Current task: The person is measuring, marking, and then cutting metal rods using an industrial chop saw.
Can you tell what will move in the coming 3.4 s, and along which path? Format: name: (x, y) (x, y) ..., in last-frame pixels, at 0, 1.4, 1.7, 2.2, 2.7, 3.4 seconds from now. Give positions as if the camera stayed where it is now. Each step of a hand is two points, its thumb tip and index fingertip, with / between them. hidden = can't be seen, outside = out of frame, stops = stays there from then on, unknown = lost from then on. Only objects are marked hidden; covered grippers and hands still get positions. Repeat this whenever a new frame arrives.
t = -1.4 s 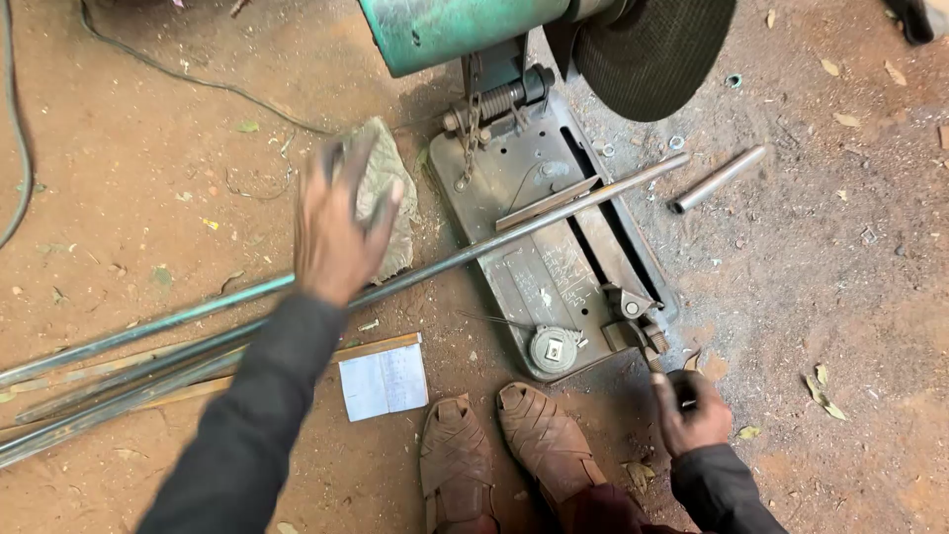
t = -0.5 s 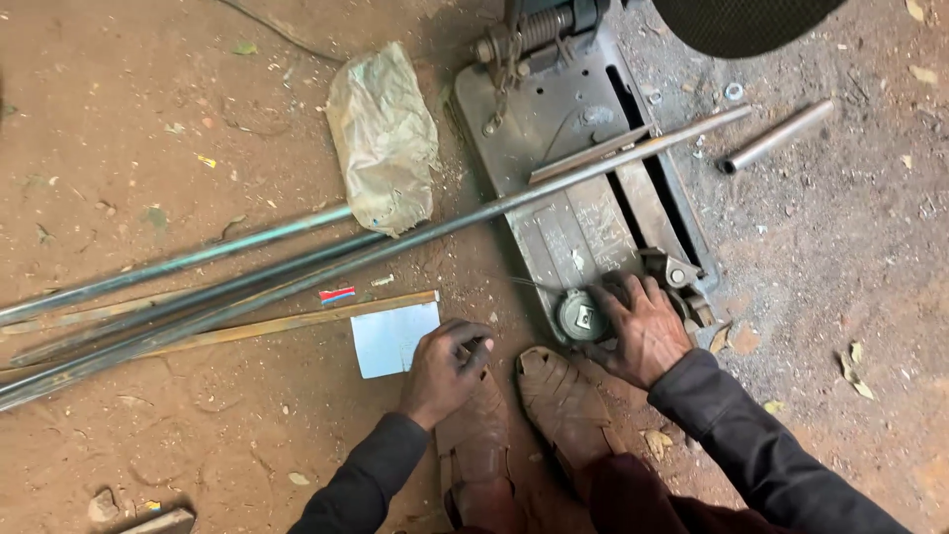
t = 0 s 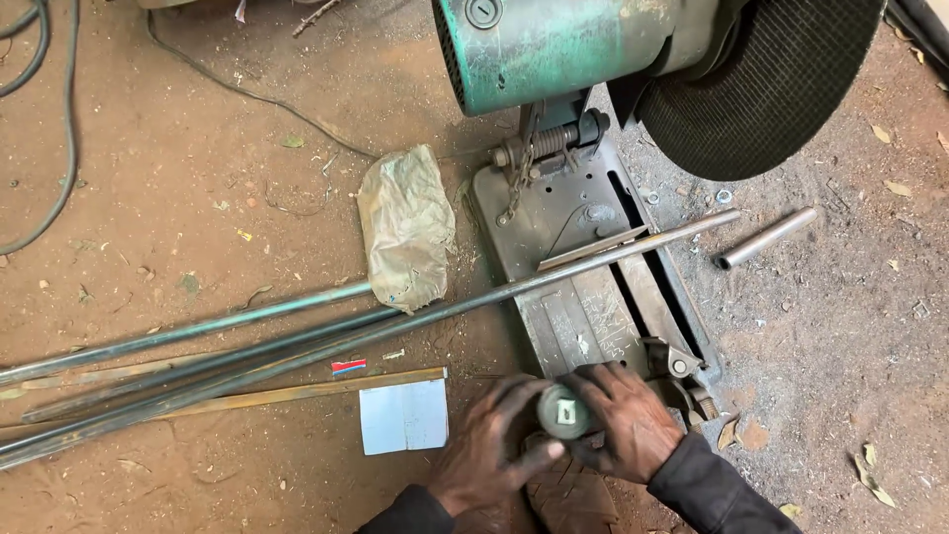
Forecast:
round grey tape measure: (565, 411) (308, 385) (326, 395) (338, 392) stops
left hand: (559, 445)/(540, 384) (322, 365)/(317, 358) (344, 363)/(333, 355) (354, 355)/(341, 346) (354, 351)/(347, 345) (351, 351)/(345, 339)
right hand: (575, 445)/(570, 376) (749, 218)/(754, 205) (725, 223)/(737, 212) (721, 225)/(735, 211) (719, 249)/(742, 233) (629, 381)/(618, 365)

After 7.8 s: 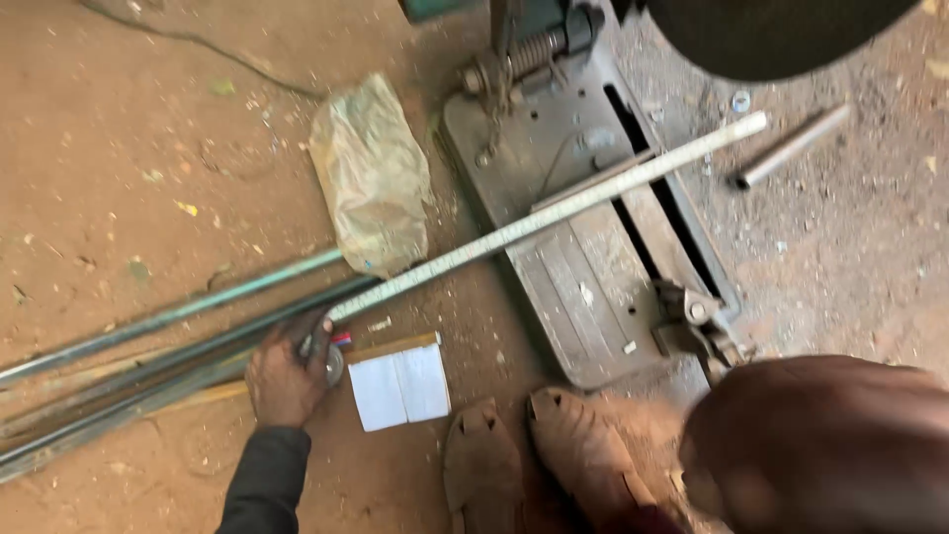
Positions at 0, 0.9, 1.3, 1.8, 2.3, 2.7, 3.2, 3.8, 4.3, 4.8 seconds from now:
round grey tape measure: (329, 365) (319, 357) (325, 354) (332, 351) (339, 349) (416, 308) (387, 342) (369, 331) hidden hidden
long grey metal rod: (378, 297) (363, 295) (373, 291) (386, 289) (391, 285) (421, 271) (417, 276) (420, 266) (406, 270) (394, 277)
small white chalk piece: (630, 347) hidden hidden hidden hidden hidden (607, 339) (522, 255) (482, 254) (444, 270)
left hand: (327, 314)/(322, 297) (318, 316)/(312, 301) (322, 317)/(315, 298) (318, 317)/(308, 309) (323, 314)/(318, 311) (402, 280)/(400, 268) (386, 311)/(381, 306) (378, 289)/(365, 276) (378, 285)/(369, 270) (379, 282)/(374, 273)
right hand: (754, 442)/(743, 437) (636, 328)/(620, 314) (630, 355)/(621, 322) (630, 370)/(631, 346) (635, 381)/(625, 351) (633, 381)/(627, 348) (622, 353)/(610, 330) (529, 264)/(526, 254) (484, 261)/(487, 252) (450, 277)/(451, 267)

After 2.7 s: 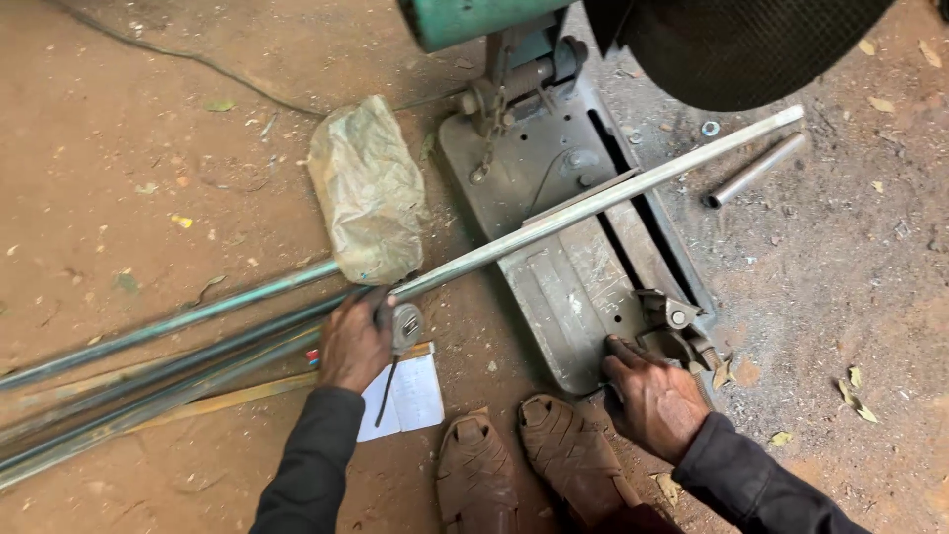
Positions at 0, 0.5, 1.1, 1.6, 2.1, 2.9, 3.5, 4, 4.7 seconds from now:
round grey tape measure: (403, 326) (377, 360) (355, 348) hidden hidden (358, 349) (428, 328) stops
long grey metal rod: (408, 289) (410, 293) (392, 276) (346, 287) (313, 300) (406, 275) (421, 270) stops
small white chalk piece: hidden (590, 351) (506, 272) (467, 272) (431, 288) (489, 284) (518, 257) stops
long greenish metal rod: hidden hidden hidden (122, 382) (112, 395) (156, 385) (194, 368) (205, 363) (206, 362)
left hand: (390, 299)/(387, 288) (374, 330)/(369, 325) (366, 308)/(352, 296) (365, 305)/(356, 290) (367, 301)/(360, 293) (368, 303)/(360, 294) (441, 280)/(434, 284) (442, 280)/(433, 280) (445, 281)/(440, 288)
right hand: (616, 391)/(609, 359) (605, 363)/(593, 342) (514, 281)/(511, 271) (470, 279)/(473, 270) (437, 295)/(438, 285) (499, 289)/(498, 278) (521, 265)/(528, 256) (518, 264)/(523, 257) (516, 265)/(520, 260)

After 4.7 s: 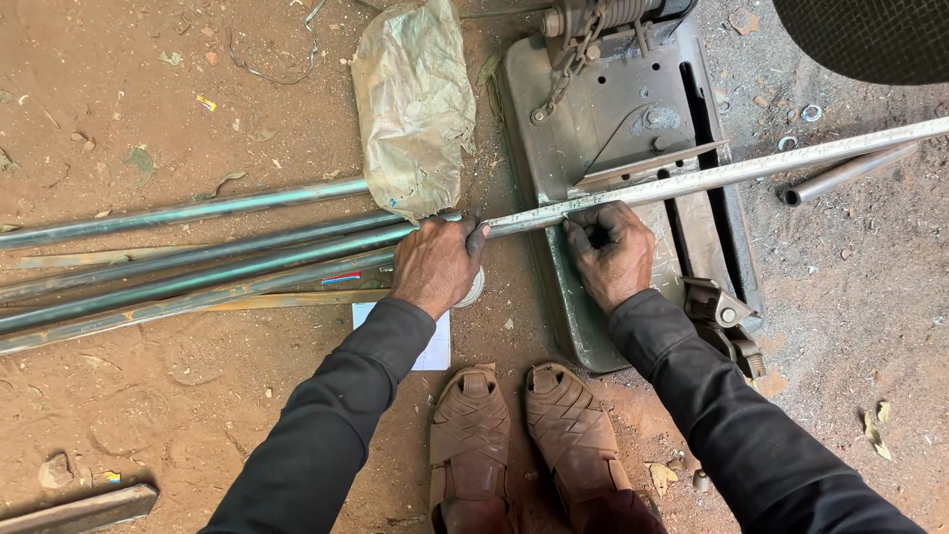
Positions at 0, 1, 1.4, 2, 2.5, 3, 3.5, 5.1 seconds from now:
round grey tape measure: (470, 286) (472, 291) (480, 293) (496, 314) (487, 333) (484, 310) stops
long grey metal rod: (497, 230) (501, 241) (545, 260) (585, 273) (585, 273) (585, 273) (584, 217) (646, 233)
small white chalk piece: (566, 220) (597, 282) (610, 307) hidden hidden hidden hidden hidden
long greenish metal rod: (208, 279) (213, 285) (237, 292) (205, 287) stops
left hand: (487, 229)/(478, 234) (489, 229)/(479, 227) (490, 229)/(481, 227) (516, 273)/(506, 261) (524, 277)/(510, 267) (419, 270)/(378, 222) (295, 286)/(261, 273) (444, 242)/(408, 228)
right hand: (570, 226)/(576, 220) (595, 296)/(600, 284) (617, 321)/(624, 307) (618, 358)/(619, 351) (621, 363)/(622, 356) (761, 313)/(757, 301) (655, 456)/(651, 445) (721, 386)/(717, 373)

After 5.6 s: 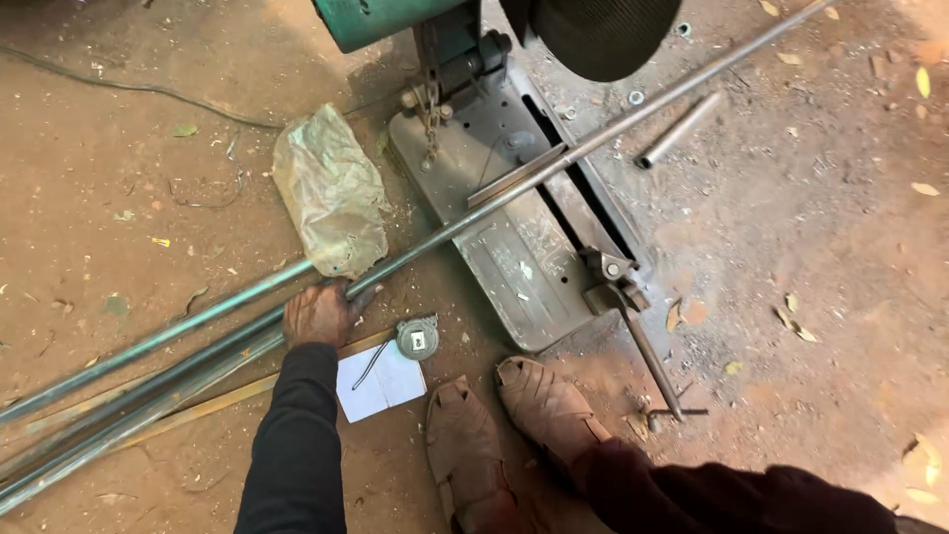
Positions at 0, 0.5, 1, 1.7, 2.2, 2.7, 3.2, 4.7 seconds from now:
long grey metal rod: (437, 237) (430, 263) (419, 266) (418, 257) (415, 260) (424, 251) (423, 252) (420, 259)
green chop saw: (423, 15) (532, 86) (534, 139) (528, 139) (526, 142) (525, 141) (524, 143) (518, 150)
left hand: (378, 293)/(348, 291) (384, 288)/(349, 295) (369, 285)/(348, 279) (366, 280)/(348, 278) (373, 285)/(346, 277) (360, 285)/(346, 278) (367, 285)/(345, 281) (384, 283)/(344, 290)

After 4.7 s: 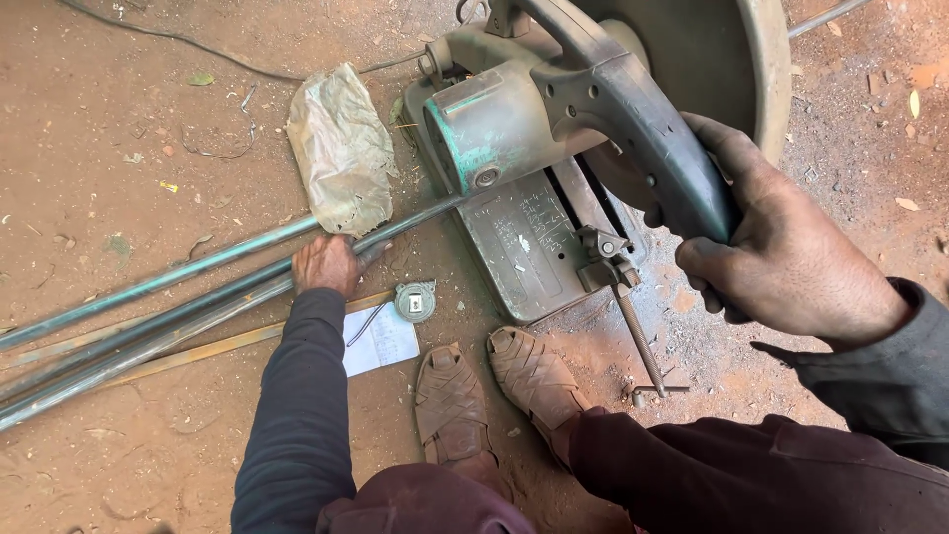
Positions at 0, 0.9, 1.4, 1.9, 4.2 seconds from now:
long grey metal rod: (440, 206) (443, 205) (444, 206) (443, 205) (269, 271)
green chop saw: (537, 116) (541, 118) (540, 122) (540, 128) outside
right hand: (687, 252)/(694, 125) (690, 254)/(691, 126) (690, 259)/(685, 132) (692, 267)/(692, 141) outside

